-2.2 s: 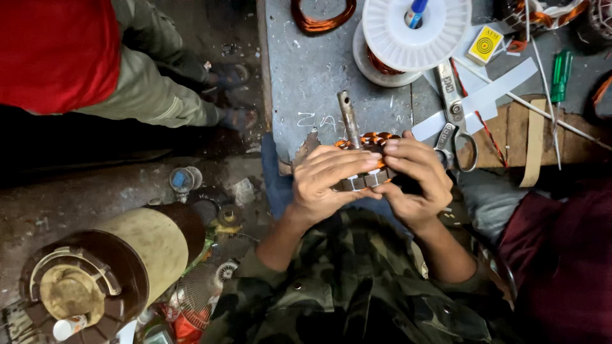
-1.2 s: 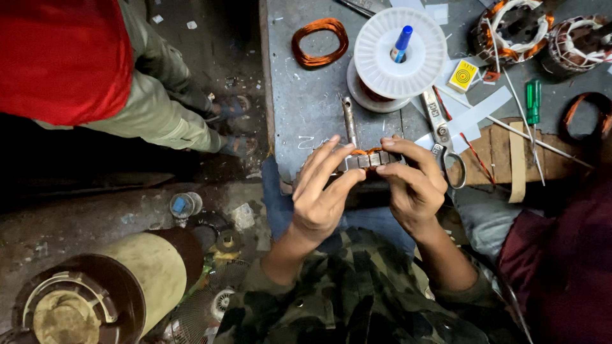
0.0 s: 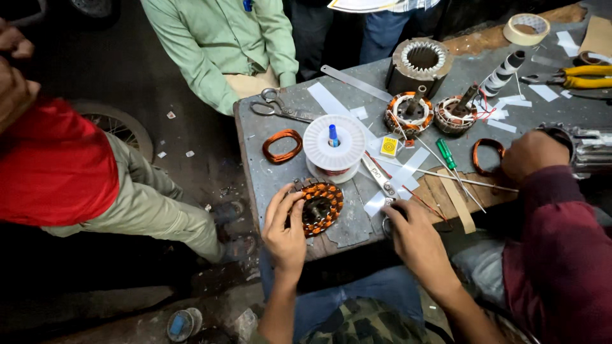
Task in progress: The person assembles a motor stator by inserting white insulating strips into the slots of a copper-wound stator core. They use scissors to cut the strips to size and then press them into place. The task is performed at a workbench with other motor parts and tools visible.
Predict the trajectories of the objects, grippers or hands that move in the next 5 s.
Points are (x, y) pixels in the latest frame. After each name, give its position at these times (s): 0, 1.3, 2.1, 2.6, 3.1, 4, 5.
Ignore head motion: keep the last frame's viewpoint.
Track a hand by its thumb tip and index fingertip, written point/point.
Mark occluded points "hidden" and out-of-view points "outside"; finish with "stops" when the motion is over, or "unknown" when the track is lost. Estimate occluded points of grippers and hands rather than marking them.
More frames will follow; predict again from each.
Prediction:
large silver scissors: (387, 187) (424, 205) (428, 191) (411, 239) (388, 235) (395, 232) (389, 244)
long white insulating strip: (399, 179) (397, 185) (400, 189) (397, 186) (404, 195) (397, 176) (398, 170)
left hand: (299, 201)/(296, 194) (380, 235)/(382, 214) (376, 212)/(369, 197) (365, 208)/(361, 195) (365, 214)/(359, 199) (357, 219)/(354, 201) (356, 223)/(352, 205)
right hand: (394, 228)/(386, 207) (411, 232)/(421, 208) (397, 202)/(420, 185) (402, 271)/(414, 232) (390, 284)/(383, 234) (386, 274)/(383, 232) (366, 281)/(372, 240)

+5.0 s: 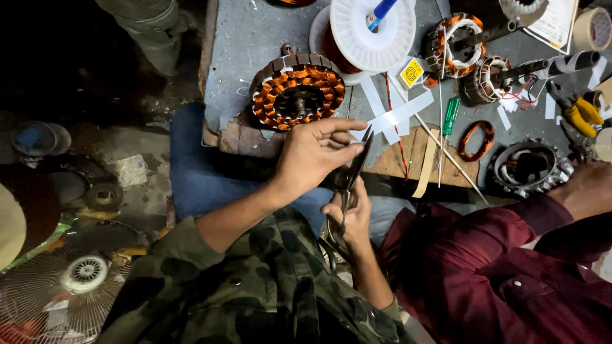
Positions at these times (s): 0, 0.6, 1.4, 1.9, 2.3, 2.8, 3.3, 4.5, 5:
copper-wound stator with steel shaft: (297, 93) (297, 93) (297, 93) (297, 93) (303, 82) (325, 122) (321, 126) (323, 130) (322, 134)
large silver scissors: (352, 177) (395, 139) (397, 116) stops
small white insulation piece: (358, 144) (354, 156) (365, 158) (399, 160) (406, 161) (381, 157) (361, 141) (364, 140) (369, 141)
left hand: (359, 148)/(364, 124) (351, 153)/(357, 143) (352, 164)/(359, 149) (338, 96)/(326, 41) (320, 68)/(321, 36) (337, 143)/(344, 99) (340, 147)/(341, 103) (349, 142)/(357, 112) (345, 144)/(358, 112)
right hand: (320, 205)/(343, 166) (373, 164)/(407, 135) (388, 183)/(383, 163) (399, 171)/(410, 164) (403, 169)/(415, 161) (380, 159)/(397, 154) (357, 150)/(364, 145) (365, 153)/(368, 141) (369, 155)/(371, 137)

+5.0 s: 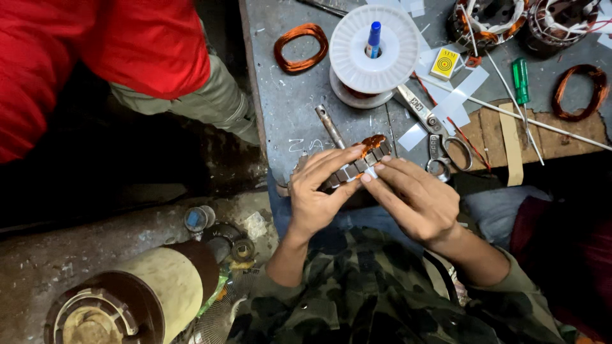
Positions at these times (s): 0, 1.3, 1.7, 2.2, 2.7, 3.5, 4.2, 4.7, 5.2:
copper-wound stator with steel shaft: (356, 164) (358, 178) (358, 180) (359, 183) (359, 177) (355, 150) (347, 152) (345, 124) (335, 122)
small white insulation piece: (370, 173) (363, 187) (363, 189) (364, 192) hidden hidden hidden hidden hidden
left hand: (360, 177)/(355, 149) (371, 200)/(353, 171) (369, 204)/(354, 174) (370, 207)/(355, 175) (367, 198)/(351, 162) (345, 169)/(332, 164) (332, 166)/(328, 162) (317, 125)/(313, 116) (327, 142)/(313, 126)
right hand: (378, 183)/(367, 170) (363, 190)/(373, 163) (362, 195)/(372, 166) (362, 198)/(372, 176) (361, 187)/(371, 164) (370, 158)/(370, 158) (359, 162)/(352, 156) (414, 147)/(409, 130) (445, 162)/(442, 136)

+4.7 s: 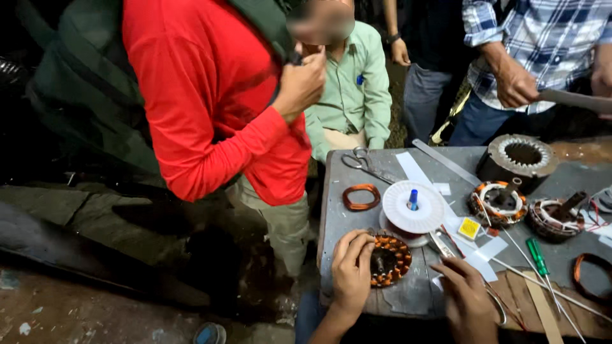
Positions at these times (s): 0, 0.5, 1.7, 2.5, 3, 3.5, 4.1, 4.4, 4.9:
large silver scissors: (451, 257) (451, 257) (514, 273) (533, 307) (533, 289) (533, 328) (458, 322) (455, 318) (457, 313)
long white insulating strip: (475, 260) (475, 260) (475, 260) (481, 275) (486, 291) (467, 290) (476, 290) (479, 291) (456, 240)
left hand: (370, 244)/(368, 238) (377, 255)/(369, 240) (465, 313)/(468, 302) (462, 317)/(472, 299) (474, 312)/(460, 284) (445, 296)/(442, 283) (442, 291)/(437, 272) (443, 293)/(437, 273) (438, 290)/(441, 279)
right hand: (442, 282)/(437, 265) (473, 309)/(466, 283) (517, 312)/(526, 289) (504, 319)/(515, 301) (488, 298)/(514, 289) outside/(527, 325) outside/(449, 315) outside/(447, 311) outside/(449, 317)

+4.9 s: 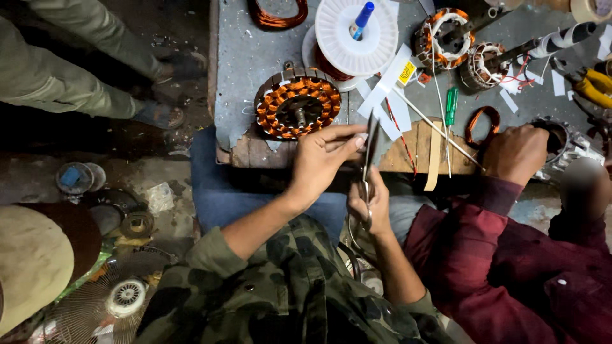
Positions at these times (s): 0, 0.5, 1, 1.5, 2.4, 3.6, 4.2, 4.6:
copper-wound stator with steel shaft: (297, 103) (297, 103) (297, 103) (297, 103) (297, 103) (314, 136) (319, 140) (318, 143)
large silver scissors: (368, 162) (361, 169) (357, 167) (399, 148) (384, 120) stops
small white insulation piece: (362, 140) (362, 141) (353, 141) (356, 155) (358, 172) (349, 154) (342, 145) (339, 148)
left hand: (358, 141)/(364, 128) (359, 144)/(360, 127) (354, 147)/(355, 123) (351, 158)/(356, 147) (353, 171)/(358, 155) (326, 151)/(321, 116) (328, 161)/(329, 120) (325, 153)/(330, 127)
right hand: (346, 196)/(355, 162) (342, 213)/(350, 164) (325, 201)/(345, 163) (377, 180)/(409, 145) (364, 179)/(368, 168) (352, 156)/(355, 157) (345, 149)/(351, 144) (339, 153)/(341, 151)

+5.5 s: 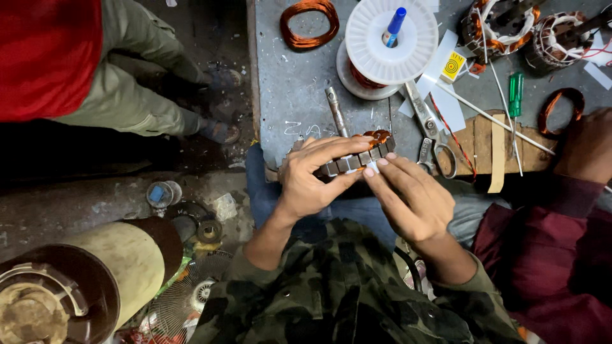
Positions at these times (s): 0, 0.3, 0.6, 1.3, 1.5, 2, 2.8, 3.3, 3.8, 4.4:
copper-wound stator with steel shaft: (358, 158) (359, 159) (357, 161) (353, 169) (352, 169) (351, 163) (356, 142) (344, 137) (353, 126) (347, 117)
large silver scissors: (429, 124) (429, 124) (429, 124) (429, 124) (429, 124) (429, 124) (429, 124) (429, 124) (429, 124) (443, 121)
small white insulation piece: (372, 167) (372, 166) (371, 166) (368, 182) (364, 181) hidden hidden hidden hidden hidden
left hand: (359, 172)/(363, 145) (359, 174)/(364, 143) (360, 176)/(362, 146) (372, 194)/(361, 162) (371, 196)/(360, 162) (369, 188)/(359, 159) (348, 154)/(345, 148) (336, 149)/(337, 145) (333, 115)/(332, 105) (402, 168)/(409, 159)
right hand: (375, 176)/(370, 169) (379, 179)/(371, 167) (380, 179)/(373, 168) (363, 186)/(376, 155) (362, 185)/(375, 157) (366, 176)/(374, 148) (376, 149)/(376, 146) (371, 157)/(362, 149) (439, 153)/(437, 129) (441, 167)/(457, 128)

